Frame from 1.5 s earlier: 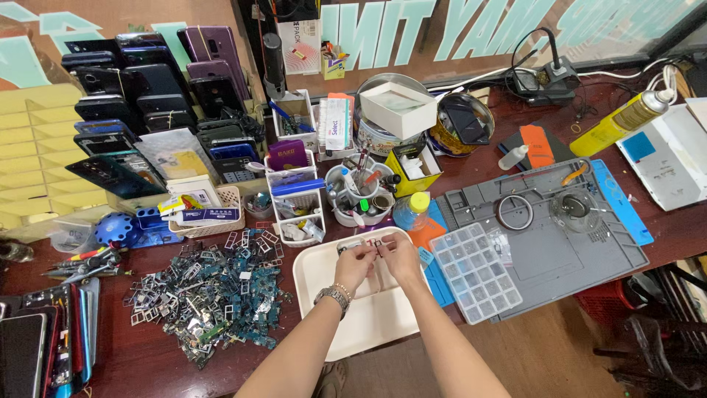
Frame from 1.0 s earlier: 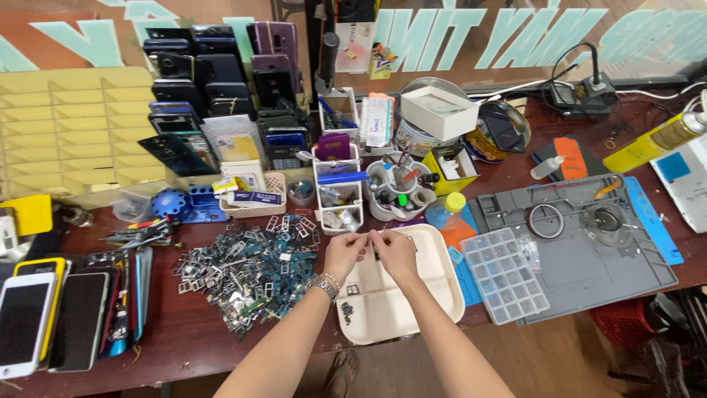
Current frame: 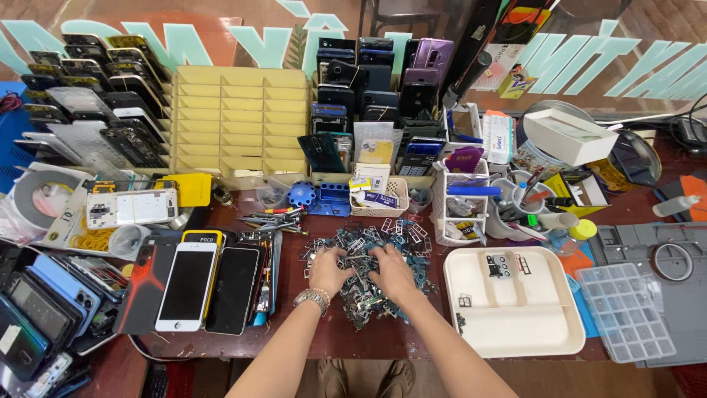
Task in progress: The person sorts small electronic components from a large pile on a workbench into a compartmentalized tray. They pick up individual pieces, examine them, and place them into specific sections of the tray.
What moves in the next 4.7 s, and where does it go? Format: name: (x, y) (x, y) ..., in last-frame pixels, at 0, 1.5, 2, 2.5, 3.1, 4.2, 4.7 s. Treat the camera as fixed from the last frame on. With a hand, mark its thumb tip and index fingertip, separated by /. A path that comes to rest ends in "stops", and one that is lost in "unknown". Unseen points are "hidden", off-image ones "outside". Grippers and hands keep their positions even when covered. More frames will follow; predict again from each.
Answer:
thin silver strip: hidden hidden hidden hidden (443, 263) hidden (501, 284)
left hand: (352, 273)/(344, 257) (347, 261)/(348, 259) (362, 263)/(360, 260) (363, 264)/(356, 262) (430, 264)/(428, 267) (450, 266)/(451, 264) (372, 261)/(372, 258)
right hand: (372, 278)/(372, 254) (366, 283)/(371, 268) (376, 268)/(379, 268) (373, 270)/(374, 270) (436, 269)/(431, 265) (471, 267)/(476, 270) (405, 266)/(406, 256)

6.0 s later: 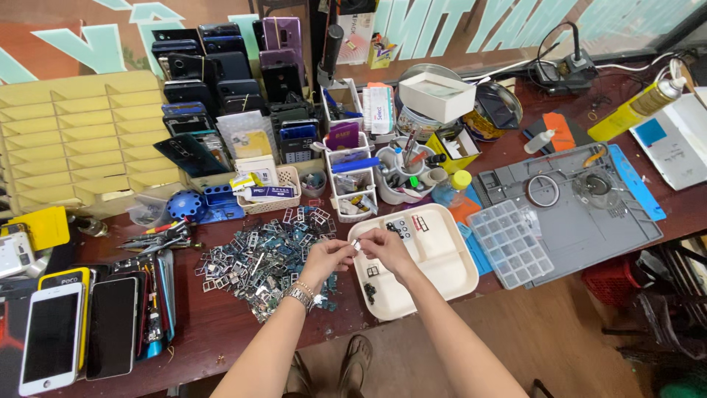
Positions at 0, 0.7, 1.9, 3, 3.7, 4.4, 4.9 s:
small white square component: (357, 245) (375, 275) (394, 224) hidden hidden hidden hidden
white SIM card tray: hidden hidden hidden hidden hidden (301, 249) (400, 244)
left hand: (350, 249)/(353, 250) (358, 264)/(359, 266) (395, 235)/(393, 222) (257, 258)/(258, 252) (281, 242)/(285, 236) (300, 250)/(304, 245) (391, 247)/(394, 245)
right hand: (362, 243)/(359, 242) (380, 277)/(380, 276) (398, 220)/(399, 219) (276, 255)/(271, 240) (294, 244)/(295, 239) (306, 252)/(308, 251) (406, 240)/(403, 241)

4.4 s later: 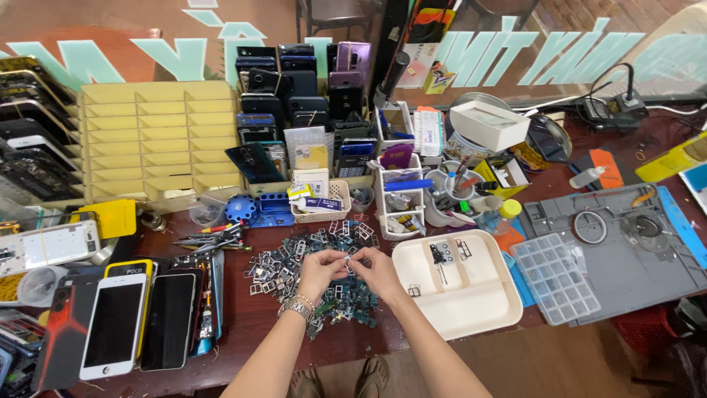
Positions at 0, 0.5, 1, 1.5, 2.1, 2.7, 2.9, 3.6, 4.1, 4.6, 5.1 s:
narrow blue circuit board: hidden hidden hidden (423, 302) (476, 297) (488, 295) stops
white SIM card tray: (348, 260) (443, 265) (470, 246) (462, 250) stops
silver SIM card tray: hidden hidden hidden hidden hidden hidden hidden hidden hidden (358, 250) (373, 250)
left hand: (344, 260)/(347, 256) (432, 267)/(435, 265) (450, 256)/(451, 249) (408, 276)/(409, 279) (446, 304)/(444, 294) (469, 291)/(474, 290) (437, 268)/(442, 275) (323, 257)/(323, 253) (354, 254)/(345, 253) (354, 256)/(349, 255) (367, 256)/(367, 252)
right hand: (351, 263)/(352, 262) (448, 261)/(444, 261) (474, 249)/(470, 245) (427, 302)/(426, 298) (478, 294)/(477, 289) (479, 281)/(481, 283) (446, 262)/(443, 266) (347, 270)/(358, 265) (362, 267)/(364, 262) (364, 256)/(364, 248) (379, 253)/(376, 249)

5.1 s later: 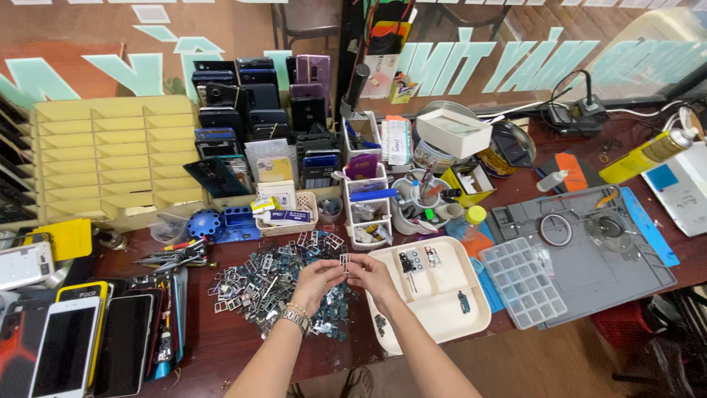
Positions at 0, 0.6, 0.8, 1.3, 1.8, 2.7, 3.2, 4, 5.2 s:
silver SIM card tray: (345, 262) (428, 254) (432, 252) (442, 250) stops
blue circuit board piece: hidden hidden hidden hidden hidden hidden hidden (312, 279) (360, 269)
left hand: (339, 269)/(339, 265) (418, 268)/(418, 260) (421, 270)/(422, 263) (408, 258)/(412, 253) (301, 284)/(297, 282) (309, 290)/(307, 286) (316, 278)/(313, 274) (308, 273)/(308, 267) (355, 271)/(353, 264)
right hand: (351, 265)/(348, 261) (430, 258)/(430, 256) (435, 258)/(436, 255) (416, 251)/(417, 248) (337, 284)/(336, 272) (315, 303)/(326, 301) (326, 289)/(329, 287) (333, 276)/(332, 278) (364, 277)/(364, 272)

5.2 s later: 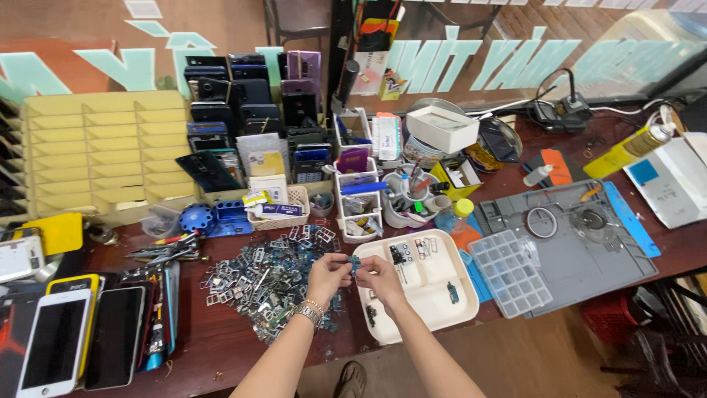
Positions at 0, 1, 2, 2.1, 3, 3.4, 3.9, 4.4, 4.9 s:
blue circuit board piece: (355, 264) hidden (452, 291) stops
black camera lens cover: hidden hidden hidden hidden hidden (293, 261) (312, 261) (368, 254) (403, 251)
left hand: (350, 266)/(347, 260) (429, 274)/(428, 281) (277, 273)/(277, 270) (273, 274)/(274, 270) (284, 288)/(281, 281) (280, 267)/(284, 261) (297, 266)/(299, 260) (363, 264)/(363, 263) (396, 258)/(396, 257)
right hand: (359, 272)/(358, 267) (436, 273)/(438, 271) (309, 286)/(314, 276) (307, 295)/(314, 278) (290, 289)/(294, 279) (305, 256)/(302, 251) (321, 252)/(322, 253) (373, 264)/(370, 261) (410, 257)/(410, 255)

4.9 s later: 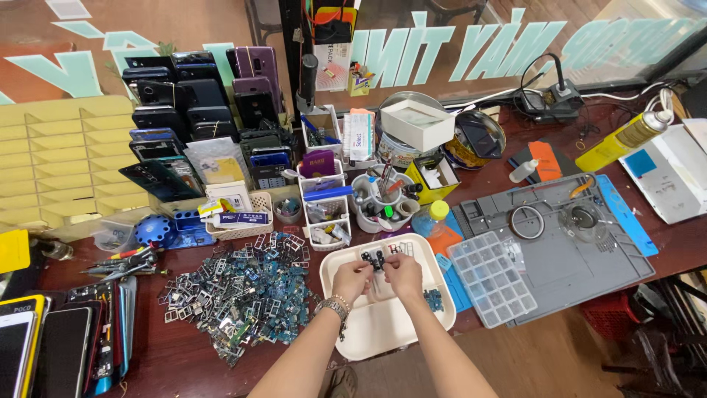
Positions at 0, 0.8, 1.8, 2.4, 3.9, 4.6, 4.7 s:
left hand: (371, 267)/(372, 265) (353, 249)/(356, 247) (244, 281)/(242, 275) (248, 288)/(245, 277) (258, 281)/(257, 276) (263, 275)/(265, 271) (263, 277)/(266, 274)
right hand: (386, 265)/(387, 263) (363, 248)/(364, 247) (258, 303)/(261, 276) (249, 305)/(251, 278) (271, 281)/(271, 277) (277, 271)/(274, 271) (274, 274)/(273, 273)

